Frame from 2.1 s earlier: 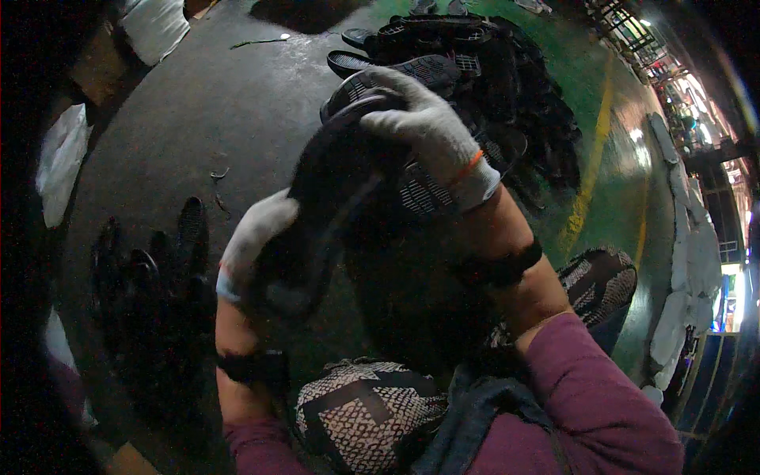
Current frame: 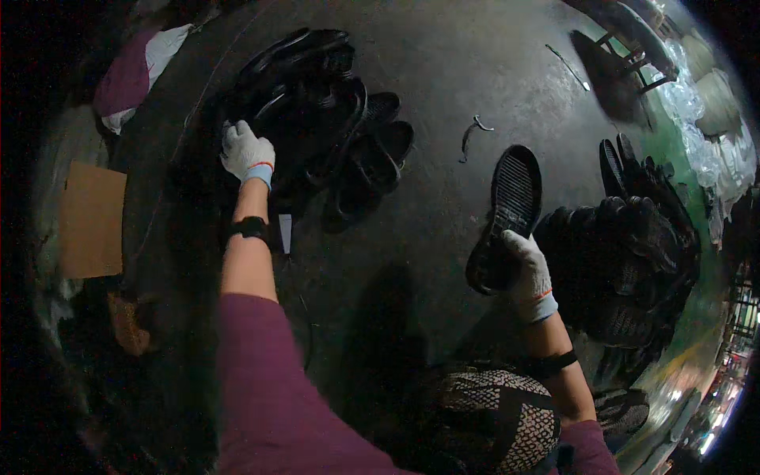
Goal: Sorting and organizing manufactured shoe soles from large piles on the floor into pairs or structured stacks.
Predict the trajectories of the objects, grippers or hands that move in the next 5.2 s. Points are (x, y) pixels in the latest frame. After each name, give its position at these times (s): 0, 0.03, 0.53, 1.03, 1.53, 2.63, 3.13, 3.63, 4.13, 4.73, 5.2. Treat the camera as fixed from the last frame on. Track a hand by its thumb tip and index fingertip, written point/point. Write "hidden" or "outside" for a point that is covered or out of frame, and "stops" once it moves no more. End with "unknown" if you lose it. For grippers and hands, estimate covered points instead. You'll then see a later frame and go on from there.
black rubber shoe sole: (508, 217) (511, 217) (504, 197) (490, 150) (464, 145) (608, 208) (626, 208) (640, 204) stops
black rubber shoe sole: hidden hidden (271, 121) (311, 129) (474, 159) (617, 233) hidden hidden hidden hidden hidden
black rubber shoe sole: hidden hidden hidden hidden hidden hidden (328, 117) (426, 157) (525, 207) (549, 198) (532, 209)
black rubber shoe sole: hidden hidden hidden hidden hidden hidden hidden hidden hidden (370, 139) (354, 158)
left hand: (257, 134)/(244, 120) (262, 136)/(249, 120) (280, 146)/(267, 137) (306, 148)/(305, 141) (447, 193)/(477, 213) (597, 201)/(597, 200) (322, 129)/(306, 122) (423, 186)/(405, 180) (318, 121)/(326, 91) (364, 176)/(351, 163) (368, 188)/(328, 183)
right hand: (511, 231)/(502, 220) (519, 230)/(506, 219) (573, 213)/(516, 187) (517, 210)/(530, 146) (484, 204)/(522, 164) (656, 236)/(658, 232) (667, 223)/(680, 213) (485, 193)/(492, 172) (529, 220)/(520, 213) (571, 199)/(534, 184) (553, 198)/(522, 180)

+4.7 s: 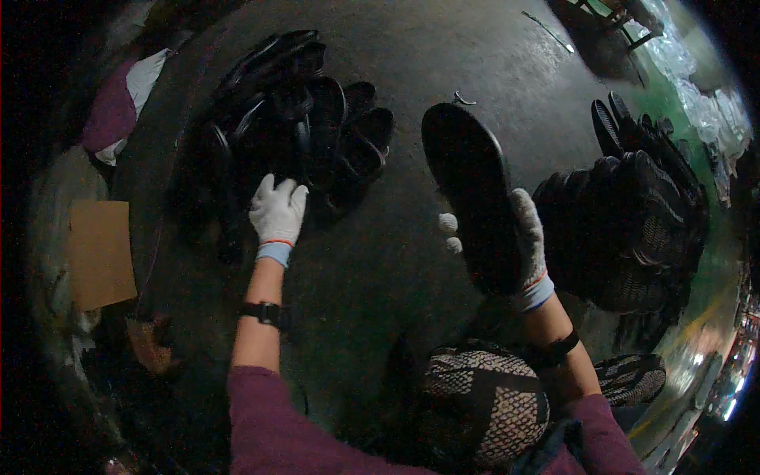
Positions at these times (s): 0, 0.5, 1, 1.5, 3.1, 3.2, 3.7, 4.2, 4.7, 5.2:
black rubber shoe sole: (477, 196) (439, 214) (401, 116) (467, 115) (621, 235) stops
black rubber shoe sole: (283, 154) (275, 177) (348, 158) (473, 118) hidden hidden hidden hidden hidden hidden
black rubber shoe sole: hidden hidden hidden hidden (443, 144) (444, 149) (504, 145) (466, 78) (574, 86) (667, 197)
black rubber shoe sole: hidden hidden hidden hidden (327, 109) (327, 109) (326, 113) (408, 101) (570, 83) (668, 202)
left hand: (282, 197)/(268, 185) (294, 206)/(255, 209) (367, 220)/(363, 200) (555, 162)/(537, 140) (379, 176)/(377, 168) (395, 178)/(396, 171) (323, 132)/(305, 129) (399, 132)/(408, 125) (445, 82)/(454, 76) (476, 168)/(471, 156)
right hand: (515, 191)/(459, 177) (487, 193)/(439, 176) (399, 197)/(444, 118) (467, 190)/(507, 150) (425, 171)/(429, 158) (432, 170)/(435, 158) (550, 146)/(496, 127) (450, 131)/(488, 85) (589, 141)/(593, 116) (692, 207)/(688, 191)

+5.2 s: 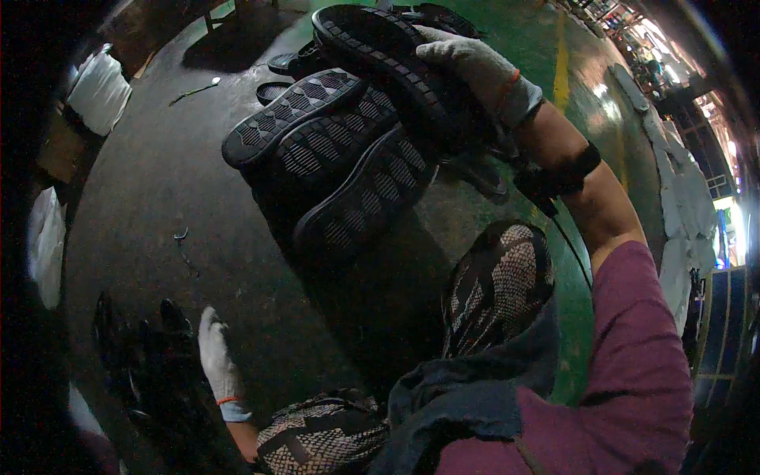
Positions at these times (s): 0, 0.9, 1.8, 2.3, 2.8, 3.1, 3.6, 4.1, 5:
black rubber shoe sole: (398, 71) (320, 130) (356, 108) (356, 108) (356, 108) (356, 108) (395, 84) (352, 87) (352, 87)
black rubber shoe sole: hidden (170, 349) (190, 280) (153, 274) (162, 222) (302, 129) (355, 114) (333, 110) (333, 110)
black rubber shoe sole: (177, 331) (177, 331) (196, 330) (191, 283) (181, 235) (310, 149) (357, 137) hidden hidden
left hand: (212, 326)/(209, 309) (173, 356)/(173, 369) (205, 342)/(196, 351) (212, 299)/(211, 295) (195, 262)/(185, 254) (217, 146)/(228, 121) (332, 110)/(336, 106) (198, 169)/(194, 158) (133, 337)/(138, 346)
right hand: (417, 48)/(401, 37) (264, 152)/(229, 125) (211, 265)/(197, 284) (192, 309)/(168, 256) (218, 200)/(211, 223) (309, 114)/(298, 120) (422, 91)/(412, 82) (415, 54)/(403, 17) (253, 338)/(235, 333)

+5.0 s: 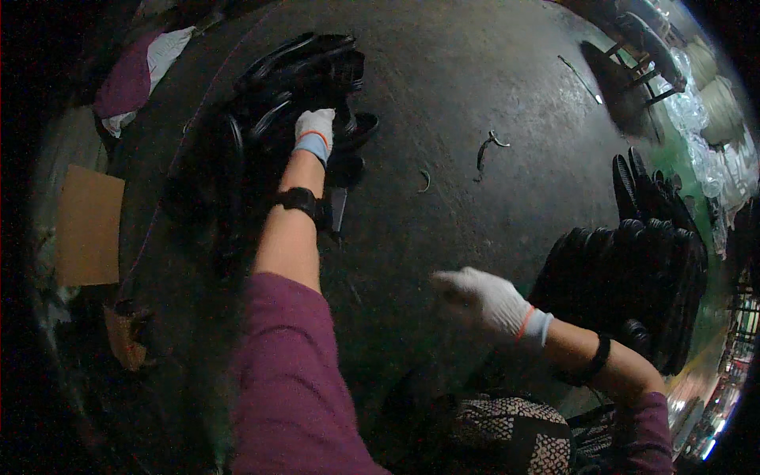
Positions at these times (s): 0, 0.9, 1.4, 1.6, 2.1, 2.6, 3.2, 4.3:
black rubber shoe sole: (332, 107) (463, 265) (535, 257) (569, 274) (564, 204) (602, 274) (650, 280) (665, 308)
black rubber shoe sole: hidden (407, 104) (464, 261) (468, 271) (510, 210) (563, 259) (629, 277) hidden
left hand: (335, 109)/(322, 117) (400, 120)/(397, 110) (455, 274)/(444, 247) (468, 258)/(464, 250) (497, 205)/(518, 203) (564, 255)/(555, 234) (644, 247)/(635, 254) (406, 168)/(384, 158)
right hand: (449, 307)/(439, 277) (492, 237)/(492, 224) (554, 261)/(546, 260) (608, 276)/(570, 250) (531, 232)/(572, 194) (581, 275)/(590, 232) (653, 352)/(694, 299) (559, 271)/(568, 231)

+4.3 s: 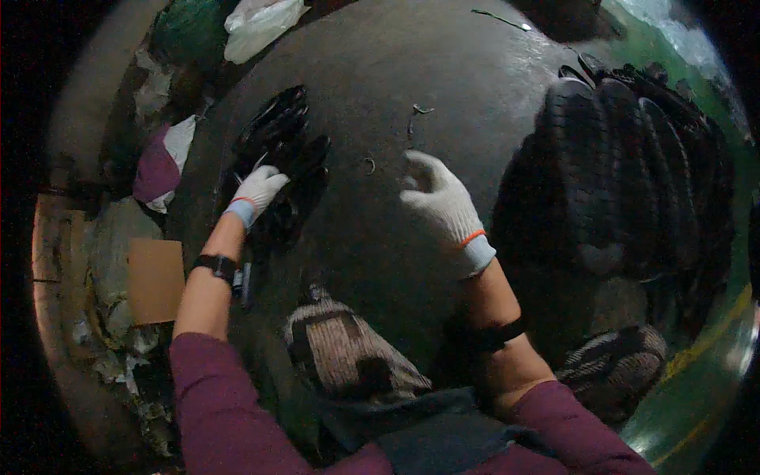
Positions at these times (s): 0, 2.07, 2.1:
left hand: (286, 178)/(280, 178) (238, 152)/(250, 152) (237, 147)/(250, 146)
right hand: (402, 192)/(407, 156) (380, 182)/(393, 169) (377, 181)/(388, 169)

